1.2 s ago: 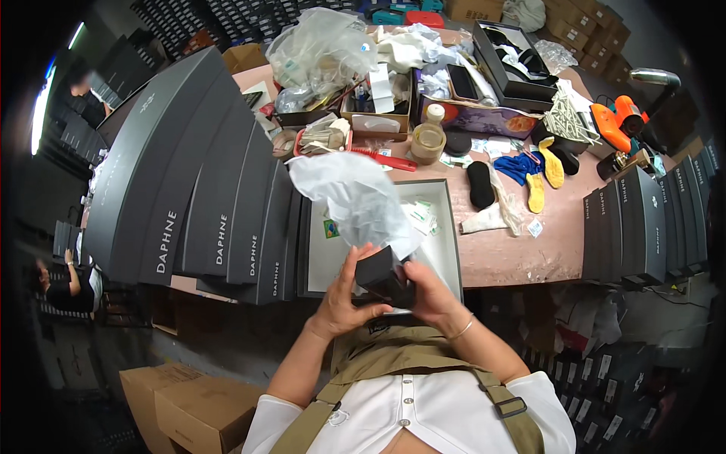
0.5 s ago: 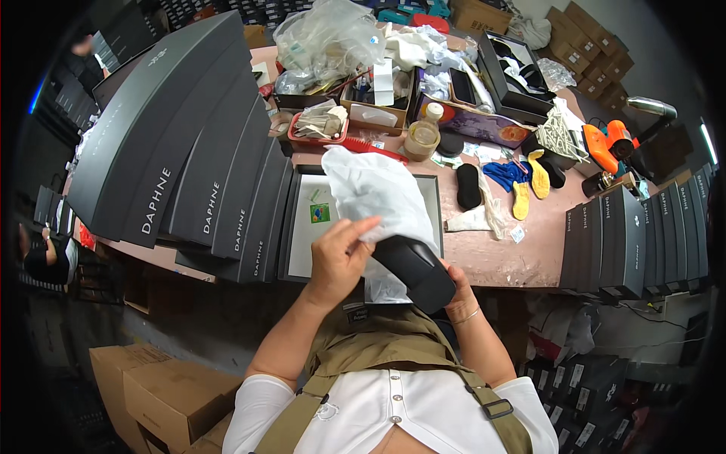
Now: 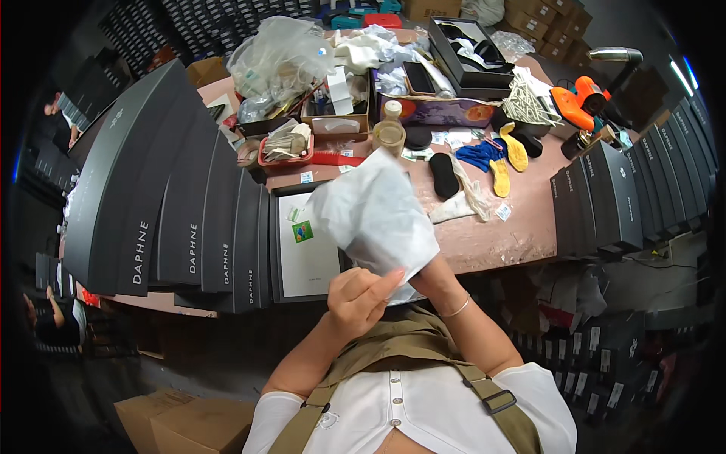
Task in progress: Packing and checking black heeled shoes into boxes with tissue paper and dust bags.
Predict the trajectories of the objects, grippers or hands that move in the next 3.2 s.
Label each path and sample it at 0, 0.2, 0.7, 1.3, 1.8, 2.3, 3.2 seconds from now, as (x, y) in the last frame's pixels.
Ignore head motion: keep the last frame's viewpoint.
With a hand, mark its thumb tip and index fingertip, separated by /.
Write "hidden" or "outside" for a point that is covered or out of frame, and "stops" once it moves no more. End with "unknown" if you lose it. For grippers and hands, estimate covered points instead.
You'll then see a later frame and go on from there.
white dust bag: (377, 219) (371, 213) (399, 232) (337, 252) (407, 202) (377, 239) hidden
dark gray DAPHNE shoe box lid: (306, 243) (306, 243) (306, 243) (306, 243) (306, 243) (306, 240) (381, 235)
left hand: (389, 285)/(405, 269) (401, 292)/(415, 277) (432, 332)/(452, 312) (301, 285)/(275, 235) (397, 222)/(399, 216) (349, 283)/(338, 266) (350, 266)/(346, 256)
right hand: (390, 248)/(381, 223) (389, 256)/(382, 229) (393, 243)/(393, 220) (421, 291)/(399, 258) (421, 232)/(431, 198) (383, 232)/(393, 201) (403, 235)/(411, 227)

